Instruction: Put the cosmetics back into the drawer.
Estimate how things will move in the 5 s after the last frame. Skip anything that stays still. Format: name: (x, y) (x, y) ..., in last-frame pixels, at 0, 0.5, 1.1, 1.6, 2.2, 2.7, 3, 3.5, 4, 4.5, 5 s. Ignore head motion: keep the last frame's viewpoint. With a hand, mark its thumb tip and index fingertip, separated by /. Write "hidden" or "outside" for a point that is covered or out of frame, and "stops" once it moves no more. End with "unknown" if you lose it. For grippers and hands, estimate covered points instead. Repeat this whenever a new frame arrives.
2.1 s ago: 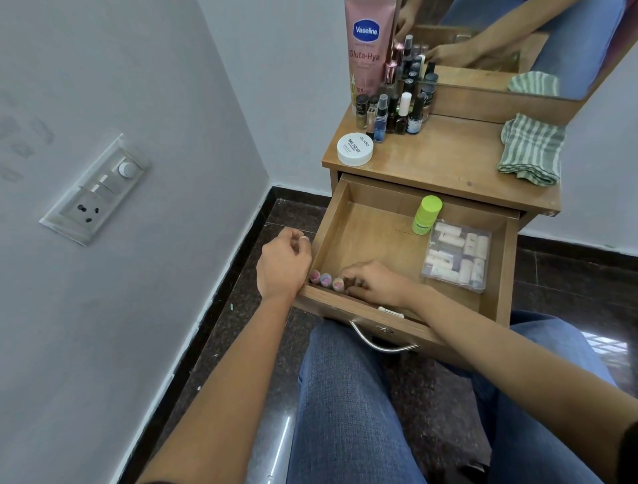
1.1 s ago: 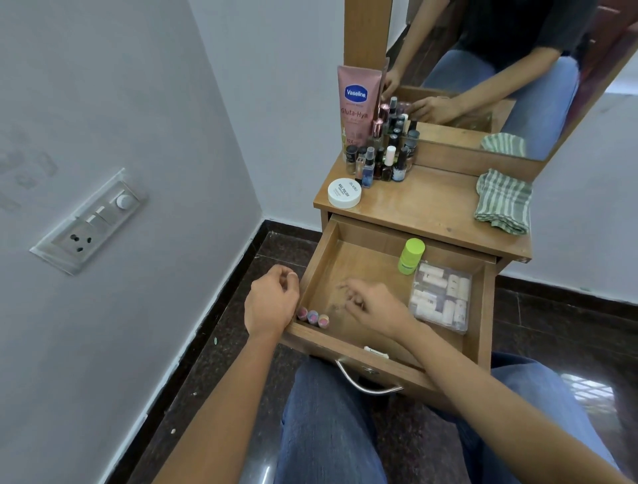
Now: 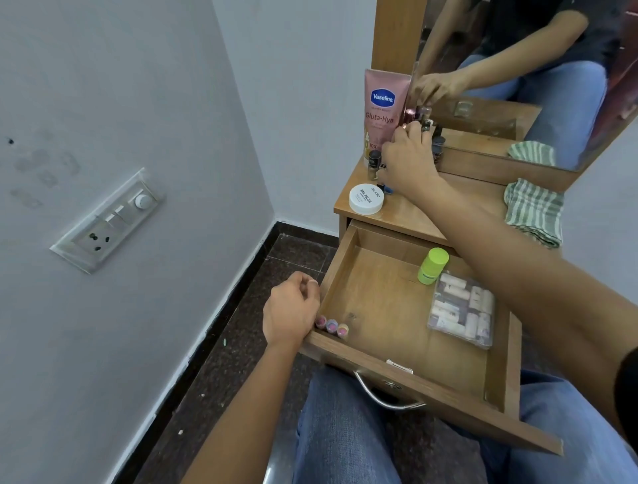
tiny clear vial with silver cap: (383, 174) (359, 259) (355, 337) stops
small blue spray bottle: (388, 187) (388, 187) (388, 187) (388, 187) (388, 187) (401, 181) (395, 222) (349, 292) (336, 302) (329, 303) (331, 303)
right hand: (383, 165)/(393, 152) (360, 256)/(370, 252) (365, 340)/(356, 336) (358, 341)/(351, 336) (412, 180)/(410, 147) (416, 171)/(409, 167) (410, 210)/(406, 204) (346, 286)/(347, 282) (340, 313)/(339, 297) (338, 313)/(335, 301) (382, 244)/(377, 240)

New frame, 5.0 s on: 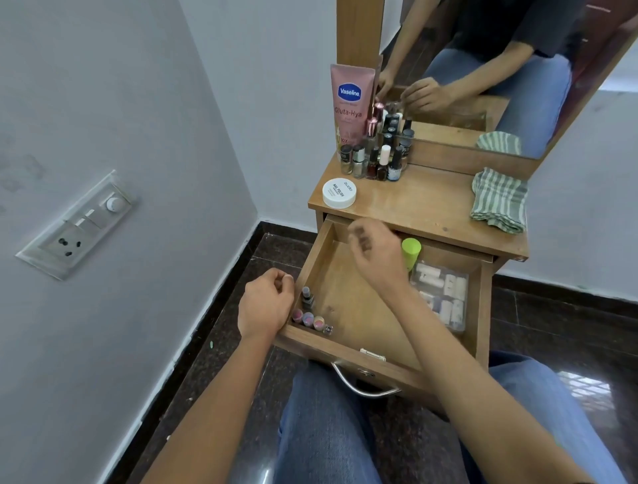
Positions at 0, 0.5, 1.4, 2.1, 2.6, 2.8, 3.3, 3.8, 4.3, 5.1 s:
clear perfume bottle with metallic pink cap: (371, 137) (371, 137) (371, 124) (341, 234) (322, 284) (320, 285) (314, 283) stops
pink Vaseline lotion tube: (350, 107) (350, 107) (350, 107) (350, 107) (350, 107) (350, 107) (350, 107) (350, 107) (351, 104) (388, 262)
right hand: (354, 236)/(349, 231) (377, 119)/(383, 110) (370, 133)/(379, 121) (341, 231)/(344, 227) (322, 289)/(323, 280) (320, 292)/(319, 277) (319, 297)/(318, 277) (346, 225)/(350, 215) (366, 76)/(374, 69) (371, 217)/(369, 217)

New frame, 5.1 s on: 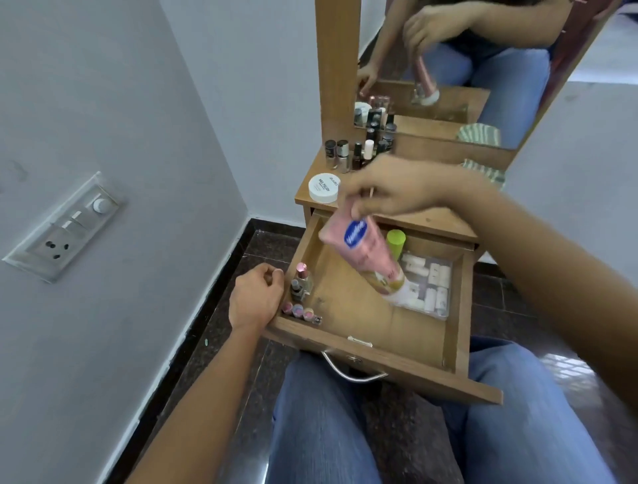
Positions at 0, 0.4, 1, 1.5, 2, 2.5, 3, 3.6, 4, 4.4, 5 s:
pink Vaseline lotion tube: (369, 253) (395, 331) (379, 327) stops
small glass bottle with black and silver cap: (343, 156) (343, 156) (343, 156) (343, 156) (343, 157) (326, 203) (322, 230) stops
small amber-tinted bottle with black cap: (330, 154) (330, 154) (330, 154) (330, 154) (330, 154) (330, 154) (330, 154) (330, 154) (330, 154) (329, 152) (328, 135)
right hand: (354, 212)/(353, 211) (365, 301)/(351, 300) (361, 298)/(343, 297) (348, 139)/(356, 124) (349, 145)/(350, 135) (323, 203)/(330, 198) (322, 233)/(324, 222) (334, 245)/(335, 240) (340, 148)/(338, 138) (342, 149)/(330, 138) (337, 135)/(334, 124)

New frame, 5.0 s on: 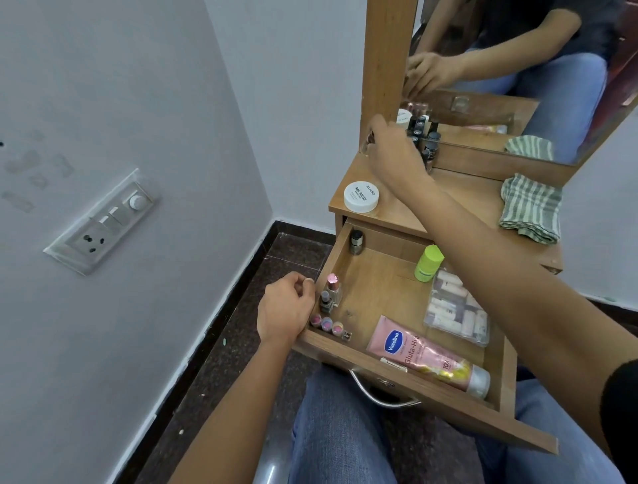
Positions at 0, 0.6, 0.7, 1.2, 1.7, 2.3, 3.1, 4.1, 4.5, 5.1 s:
small amber-tinted bottle with black cap: (369, 143) (367, 262) (365, 262) (365, 250) (366, 245) stops
right hand: (378, 143)/(375, 131) (371, 265)/(366, 254) (367, 265)/(364, 253) (365, 259)/(370, 246) (370, 259)/(372, 250) (360, 254)/(371, 248) (369, 257)/(375, 248) (359, 254)/(362, 240) (368, 251)/(363, 238) (368, 249)/(363, 239)

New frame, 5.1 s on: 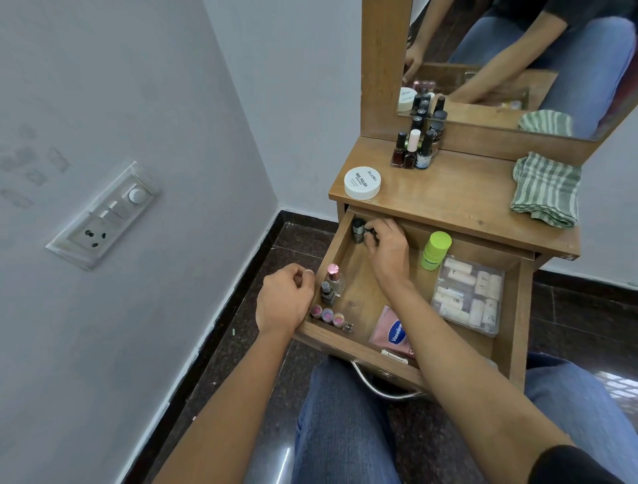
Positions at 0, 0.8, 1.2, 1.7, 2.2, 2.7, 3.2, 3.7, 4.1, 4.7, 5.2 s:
black nail polish with pale label: (425, 154) (425, 154) (425, 154) (425, 154) (424, 156) (452, 149) stops
small clear bottle with black cap: (435, 139) (435, 139) (435, 139) (435, 139) (435, 139) (435, 139) (433, 141) (432, 135) (386, 238) (382, 237) (381, 236)
right hand: (371, 237)/(366, 228) (373, 244)/(376, 233) (372, 244)/(379, 237) (437, 141)/(434, 125) (437, 145)/(432, 135) (471, 130)/(462, 124) (437, 133)/(441, 117) (436, 127)/(439, 111) (384, 240)/(386, 227) (389, 247)/(389, 228) (388, 245)/(394, 230)

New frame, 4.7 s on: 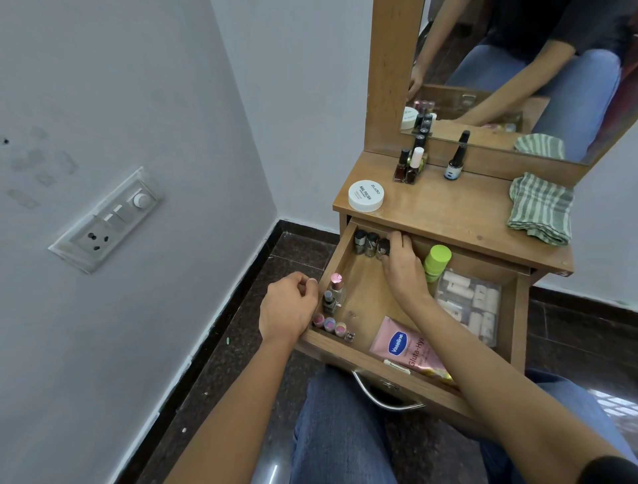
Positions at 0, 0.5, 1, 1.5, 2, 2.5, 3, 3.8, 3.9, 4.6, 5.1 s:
dark nail polish with white cap: (415, 166) (415, 166) (415, 166) (416, 166) (437, 172) (368, 240) (357, 247) stops
dark red nail polish with black cap: (401, 168) (401, 168) (401, 168) (401, 168) (401, 168) (401, 168) (401, 168) (401, 168) (401, 167) (383, 241) (364, 252)
right hand: (390, 259)/(390, 241) (389, 257)/(395, 242) (390, 229)/(387, 229) (426, 162)/(421, 147) (445, 154)/(445, 149) (367, 230)/(369, 227) (364, 242)/(359, 234) (412, 159)/(408, 142) (412, 161)/(411, 148) (387, 226)/(388, 222) (368, 248)/(370, 240)

